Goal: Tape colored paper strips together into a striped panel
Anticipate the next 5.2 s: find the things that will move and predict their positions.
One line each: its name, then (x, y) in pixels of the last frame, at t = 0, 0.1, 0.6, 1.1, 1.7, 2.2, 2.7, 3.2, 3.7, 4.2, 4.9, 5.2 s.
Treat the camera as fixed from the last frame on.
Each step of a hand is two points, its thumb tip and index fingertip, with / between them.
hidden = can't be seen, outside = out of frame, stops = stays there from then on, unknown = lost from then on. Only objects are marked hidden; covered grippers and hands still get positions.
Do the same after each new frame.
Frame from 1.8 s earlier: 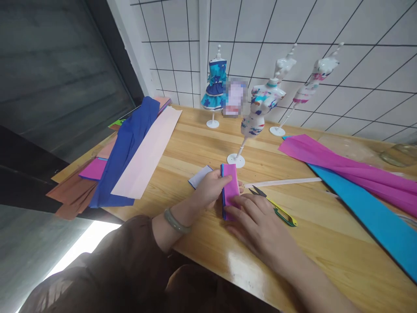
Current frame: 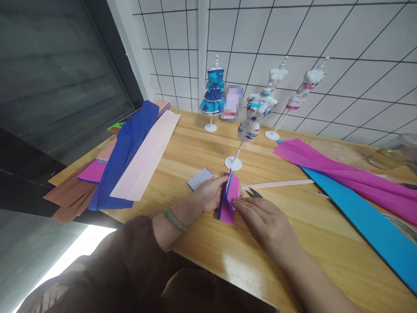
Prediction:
stack of colored paper strips: (229, 197) (229, 197) (222, 194) (192, 166) (196, 168) (167, 143) (218, 173) (217, 183) (218, 191) (221, 192) (218, 192) (216, 188)
long thin pale pink paper strip: (279, 183) (279, 183) (279, 183) (279, 183) (279, 183) (275, 184) (274, 179) (274, 179) (269, 190) (273, 189) (272, 191) (278, 177)
small white and blue paper pieces: (200, 179) (200, 179) (200, 179) (202, 181) (201, 178) (170, 161) stops
left hand: (231, 177)/(240, 184) (227, 171)/(240, 185) (239, 184)/(238, 178) (203, 175)/(198, 170) (201, 179)/(198, 177) (175, 152)/(167, 147) (239, 173)/(231, 173) (234, 168)/(234, 170) (242, 175)/(242, 184) (244, 195)/(241, 192) (239, 195)/(239, 190) (236, 187)/(236, 185)
right hand: (246, 215)/(230, 206) (242, 217)/(226, 208) (245, 211)/(237, 200) (257, 195)/(250, 191) (256, 195)/(247, 192) (275, 186)/(267, 181) (270, 180)/(265, 180) (268, 181)/(264, 182) (253, 193)/(251, 195) (249, 201)/(242, 196) (245, 202)/(239, 200) (272, 181)/(271, 185)

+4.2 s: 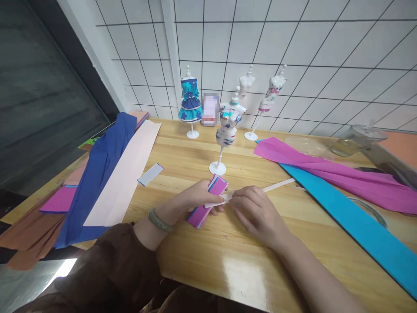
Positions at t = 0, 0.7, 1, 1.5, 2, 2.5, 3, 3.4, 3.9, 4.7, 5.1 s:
green and yellow thread snips: (249, 204) (249, 204) (249, 204) (249, 204) (249, 204) (249, 204) (247, 201) (264, 183) (267, 184) stops
stack of colored paper strips: (207, 202) (204, 202) (202, 198) (206, 203) (212, 217) (233, 192) (215, 187) (219, 197) (220, 198) (223, 200) (226, 199)
long thin pale pink paper strip: (254, 192) (254, 195) (258, 179) (247, 180) (242, 171) stops
left hand: (230, 201)/(227, 198) (225, 202)/(225, 196) (222, 194)/(222, 191) (228, 198)/(226, 196) (240, 215)/(236, 215) (225, 204)/(227, 207) (207, 187)/(202, 188) (209, 195)/(201, 198) (207, 194)/(200, 195) (216, 200)/(218, 194) (216, 198)/(217, 197)
right hand: (236, 207)/(228, 202) (232, 207)/(226, 206) (254, 183)/(255, 186) (252, 184)/(253, 175) (229, 203)/(226, 199) (252, 183)/(250, 188) (244, 202)/(244, 193) (260, 186)/(260, 183) (237, 202)/(234, 200) (237, 204)/(233, 201) (237, 203)/(232, 196)

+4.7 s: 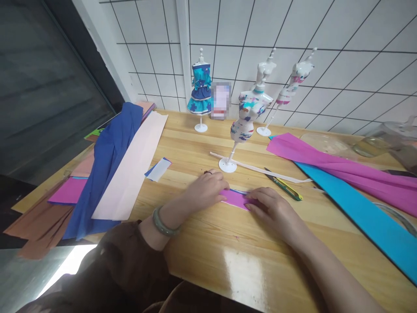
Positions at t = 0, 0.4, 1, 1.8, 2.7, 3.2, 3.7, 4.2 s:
stack of colored paper strips: (234, 198) (237, 198) (238, 195) (236, 199) (243, 205) stops
short magenta paper strip: (234, 200) (237, 201) (238, 204) (232, 215) (247, 229) stops
roll of white double-sided tape: (395, 220) (395, 220) (395, 220) (395, 220) (395, 220) (408, 222) outside outside
left hand: (227, 199)/(228, 192) (226, 196)/(227, 195) (223, 199)/(228, 197) (213, 213)/(212, 200) (239, 209)/(230, 200) (238, 208)/(232, 201) (239, 212)/(235, 201) (243, 208)/(239, 199)
right hand: (249, 204)/(244, 200) (249, 203)/(243, 195) (252, 203)/(248, 206) (251, 215)/(254, 219) (276, 187)/(274, 196) (401, 220)/(410, 225) outside outside

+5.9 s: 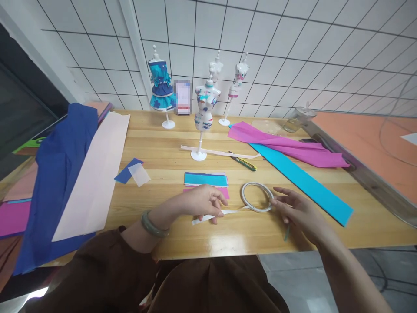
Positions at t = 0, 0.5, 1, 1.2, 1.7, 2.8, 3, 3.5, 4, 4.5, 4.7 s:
left hand: (225, 216)/(226, 209) (221, 219)/(225, 211) (227, 211)/(229, 206) (227, 210)/(229, 206) (227, 205)/(225, 204) (204, 191)/(198, 193) (198, 195)/(191, 197) (195, 192)/(187, 197) stops
right hand: (273, 199)/(272, 189) (259, 210)/(259, 199) (256, 210)/(257, 209) (257, 210)/(259, 209) (256, 211)/(258, 210) (243, 200)/(247, 208) (239, 199)/(244, 208) (234, 197)/(243, 206) (238, 198)/(245, 207) (240, 197)/(248, 206) (241, 197)/(246, 205)

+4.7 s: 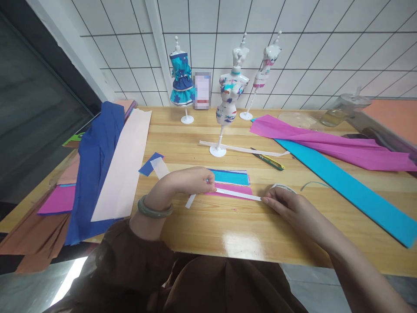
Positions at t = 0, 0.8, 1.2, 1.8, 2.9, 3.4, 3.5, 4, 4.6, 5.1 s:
roll of white double-sided tape: (282, 192) (326, 196) (334, 196) (329, 196) (320, 192) (301, 195) (299, 194) (305, 191) (315, 187) (297, 186)
left hand: (214, 190)/(206, 191) (235, 213)/(228, 200) (246, 244)/(243, 238) (246, 252)/(236, 239) (243, 247)/(236, 239) (238, 199)/(240, 198) (238, 197)/(237, 200) (240, 188)/(238, 190) (235, 219)/(230, 217) (234, 226)/(225, 229)
right hand: (265, 198)/(271, 207) (302, 212)/(290, 199) (302, 213)/(291, 199) (302, 207)/(333, 186) (291, 200)/(293, 194) (284, 205)/(283, 193) (281, 207)/(280, 193) (288, 204)/(289, 187) (295, 198)/(291, 190) (288, 201)/(282, 189)

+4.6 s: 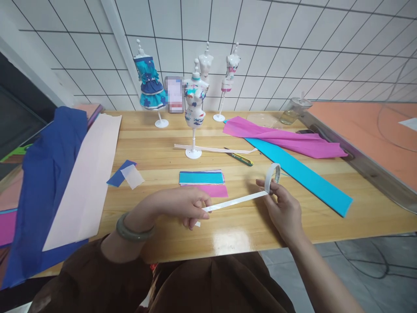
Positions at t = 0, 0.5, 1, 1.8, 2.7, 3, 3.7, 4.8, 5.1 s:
green and yellow thread snips: (239, 157) (239, 157) (239, 157) (239, 158) (274, 191) (276, 212) (258, 200) (240, 195) (241, 200)
roll of white double-sided tape: (272, 178) (260, 180) (254, 184) (250, 183) (250, 183) (250, 183) (250, 183) (245, 180) (244, 184)
left hand: (210, 218)/(206, 217) (210, 226)/(202, 230) (205, 235)/(198, 240) (210, 241)/(199, 238) (216, 239)/(203, 243) (213, 236)/(201, 239) (197, 197)/(197, 203) (190, 194)/(180, 203) (187, 192)/(176, 200)
right hand: (263, 190)/(259, 184) (258, 194)/(252, 183) (257, 199)/(247, 187) (247, 162)/(240, 161) (282, 199)/(278, 193) (280, 221)/(279, 208) (261, 203)/(254, 191) (249, 193)/(233, 183) (251, 197)/(234, 189)

